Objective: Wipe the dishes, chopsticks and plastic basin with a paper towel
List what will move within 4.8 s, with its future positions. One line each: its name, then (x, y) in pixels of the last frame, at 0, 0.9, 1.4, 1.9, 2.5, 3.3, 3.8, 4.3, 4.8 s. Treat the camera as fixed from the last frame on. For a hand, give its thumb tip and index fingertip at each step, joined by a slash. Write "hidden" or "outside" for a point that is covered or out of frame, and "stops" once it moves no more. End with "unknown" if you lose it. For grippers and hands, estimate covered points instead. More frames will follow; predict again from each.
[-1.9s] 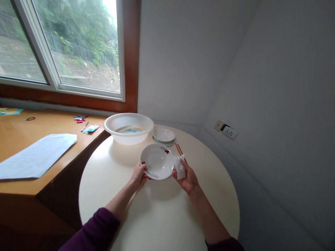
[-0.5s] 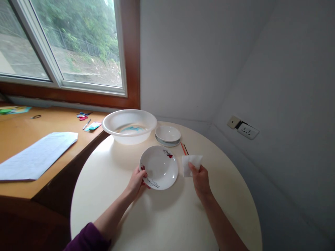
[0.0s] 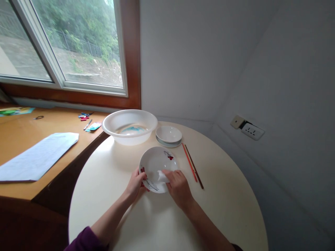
white dish with red flowers: (159, 169) (156, 170) (158, 168) (154, 165) (149, 170) (154, 170) (149, 174) (152, 183) (147, 171)
white paper towel: (164, 176) (159, 189) (145, 186) (153, 189) (159, 192) (150, 193) (155, 193) (160, 157) (158, 186)
left hand: (147, 177)/(147, 172) (143, 173)/(141, 173) (146, 173)/(146, 163) (141, 168)/(143, 161) (136, 163)/(140, 162) (142, 167)/(146, 165) (138, 164)/(139, 164) (142, 167)/(145, 168) (134, 162)/(138, 158)
right hand: (168, 178)/(161, 172) (164, 190)/(153, 181) (151, 185)/(144, 177) (159, 185)/(150, 181) (160, 192)/(156, 184) (154, 187)/(150, 186) (157, 198)/(149, 188) (156, 169)/(152, 169) (161, 183)/(154, 186)

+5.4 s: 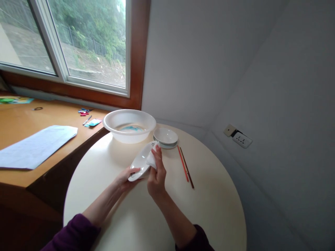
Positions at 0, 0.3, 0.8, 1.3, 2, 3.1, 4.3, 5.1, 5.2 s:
white dish with red flowers: (143, 162) (144, 167) (134, 172) (140, 177) (144, 177) (145, 177) (157, 166) (163, 145) (164, 143)
white paper towel: (152, 158) (156, 146) hidden hidden (160, 167) hidden (178, 192) (176, 159) (176, 156)
right hand: (153, 166)/(151, 150) (156, 152)/(155, 139) (150, 148)/(140, 149) (145, 162)/(137, 166) (162, 171)/(156, 160) unknown

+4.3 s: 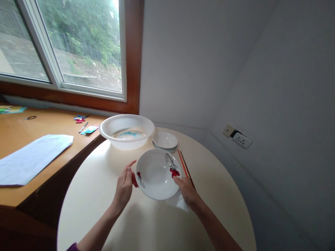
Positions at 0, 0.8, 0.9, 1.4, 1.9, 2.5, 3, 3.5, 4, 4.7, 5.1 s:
white dish with red flowers: (158, 174) (163, 150) (164, 148) (165, 140) stops
white paper towel: (182, 202) (177, 164) (176, 161) (175, 150) (177, 152) (181, 162) (153, 187) (143, 185) (142, 184) (142, 180) (140, 177)
dark brown chopstick: (187, 168) (187, 168) (187, 168) (187, 168) (187, 168) (187, 168) (187, 168) (187, 168) (193, 168) (199, 159) (144, 162)
left hand: (132, 166)/(137, 163) (135, 169)/(139, 171) (135, 169)/(139, 171) (138, 170)/(140, 176) (137, 170)/(139, 177) (148, 174)/(147, 179) (151, 181)/(145, 185) (142, 177)/(145, 174) (139, 177)/(143, 173) (139, 176)/(142, 171) (127, 166)/(143, 165)

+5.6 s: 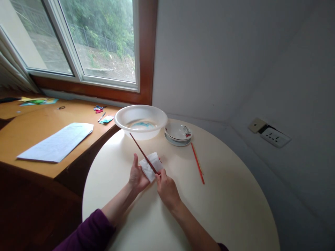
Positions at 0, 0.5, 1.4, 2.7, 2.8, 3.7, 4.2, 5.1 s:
white paper towel: (151, 166) (147, 180) (135, 172) (140, 172) (142, 174) (142, 163) (154, 166) (150, 165)
dark brown chopstick: (145, 155) (135, 161) (141, 179) (153, 181) (155, 176) (164, 160) (171, 143) (152, 150)
left hand: (137, 153)/(155, 156) (147, 155)/(141, 168) (133, 150)/(130, 163) (141, 151)/(137, 162) (143, 152)/(139, 162) (148, 156)/(145, 168) (148, 157)/(153, 158) (149, 159)/(155, 156)
right hand: (157, 175)/(156, 175) (151, 181)/(151, 183) (155, 186)/(157, 201) (171, 185)/(182, 203) (170, 176)/(180, 194) (150, 164)/(148, 167) (166, 159)/(163, 165) (163, 170)/(160, 173)

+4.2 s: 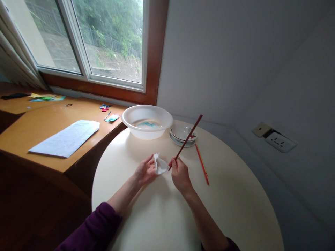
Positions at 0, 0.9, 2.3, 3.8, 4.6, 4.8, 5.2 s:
white paper towel: (160, 165) (157, 163) (143, 168) (150, 160) (153, 164) (155, 165) (152, 163)
dark brown chopstick: (186, 142) (164, 148) (155, 180) (176, 169) (206, 152) (220, 153) (215, 164)
left hand: (154, 156)/(160, 157) (155, 157)/(161, 155) (143, 150)/(138, 161) (156, 158)/(150, 167) (162, 163)/(153, 173) stops
right hand: (173, 158)/(170, 164) (169, 169)/(166, 172) (170, 199)/(170, 206) (191, 166)/(191, 168) (199, 158)/(195, 165) (219, 161)/(216, 167) (216, 169)/(216, 173)

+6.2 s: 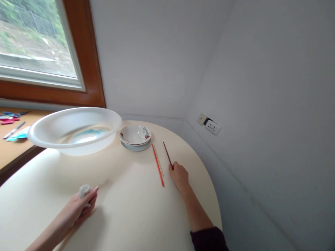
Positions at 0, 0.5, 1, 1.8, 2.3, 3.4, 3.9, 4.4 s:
white paper towel: (84, 192) (84, 192) (84, 191) (81, 187) (82, 197) (78, 196) (57, 195) (24, 203)
dark brown chopstick: (171, 163) (171, 164) (171, 164) (116, 196) (67, 243) stops
orange chopstick: (158, 165) (158, 165) (158, 165) (158, 165) (158, 165) (157, 165) (170, 141) (107, 204)
left hand: (102, 188)/(89, 204) (101, 187)/(89, 205) (101, 187)/(89, 205) (97, 182)/(88, 198) (96, 181)/(92, 192) (84, 187)/(84, 182) (63, 183)/(57, 185) (19, 188)/(13, 194)
right hand: (171, 165)/(173, 168) (171, 165)/(173, 168) (171, 166)/(173, 168) (135, 194)/(136, 197) (141, 186)/(146, 188) (160, 180)/(160, 185) (166, 174)/(166, 175) (138, 200)/(132, 201)

